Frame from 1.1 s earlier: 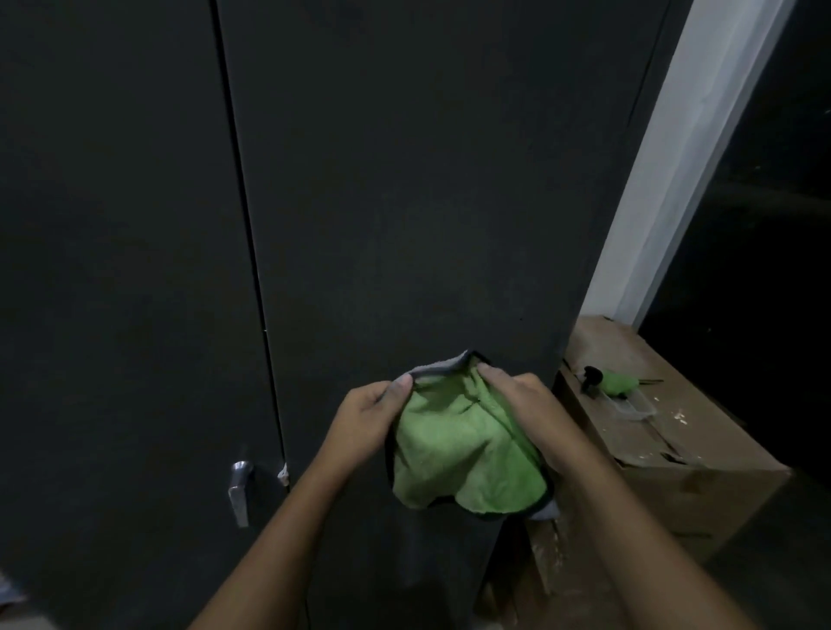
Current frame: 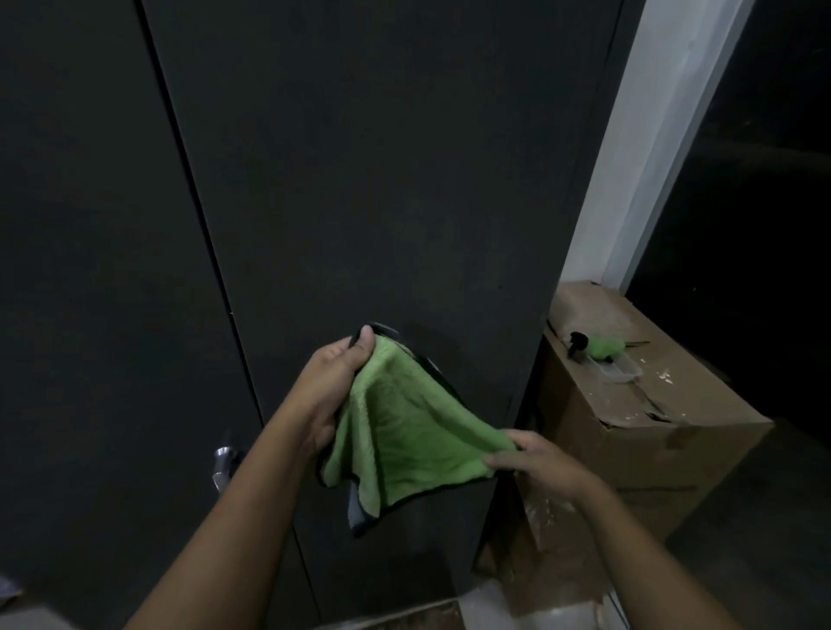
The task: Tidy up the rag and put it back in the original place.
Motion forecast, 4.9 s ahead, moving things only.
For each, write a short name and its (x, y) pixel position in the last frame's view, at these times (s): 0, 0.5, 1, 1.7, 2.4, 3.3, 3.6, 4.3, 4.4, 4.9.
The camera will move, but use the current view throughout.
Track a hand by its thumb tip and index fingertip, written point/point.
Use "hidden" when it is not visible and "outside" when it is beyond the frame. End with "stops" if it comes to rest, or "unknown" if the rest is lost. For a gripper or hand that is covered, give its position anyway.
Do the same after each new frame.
green rag with dark trim: (409, 431) (449, 400) (466, 443) (512, 385) (602, 352) (611, 339) (598, 335) (615, 339) (616, 340) (626, 334)
left hand: (373, 328)/(394, 347) (394, 349)/(404, 344) (357, 395)/(367, 388) (448, 368)/(450, 363) (599, 323)/(593, 336) (587, 339)/(580, 319) (591, 325)/(569, 336) (605, 327)/(596, 316) (601, 320)/(593, 315) (619, 312)/(604, 320)
right hand: (482, 462)/(473, 451) (505, 421)/(535, 359) (533, 427)/(538, 379) (573, 385)/(573, 387) (603, 324)/(629, 349) (632, 334)/(620, 327) (618, 333)/(620, 307) (619, 353)/(637, 299) (614, 364)/(643, 299) (627, 344)/(630, 320)

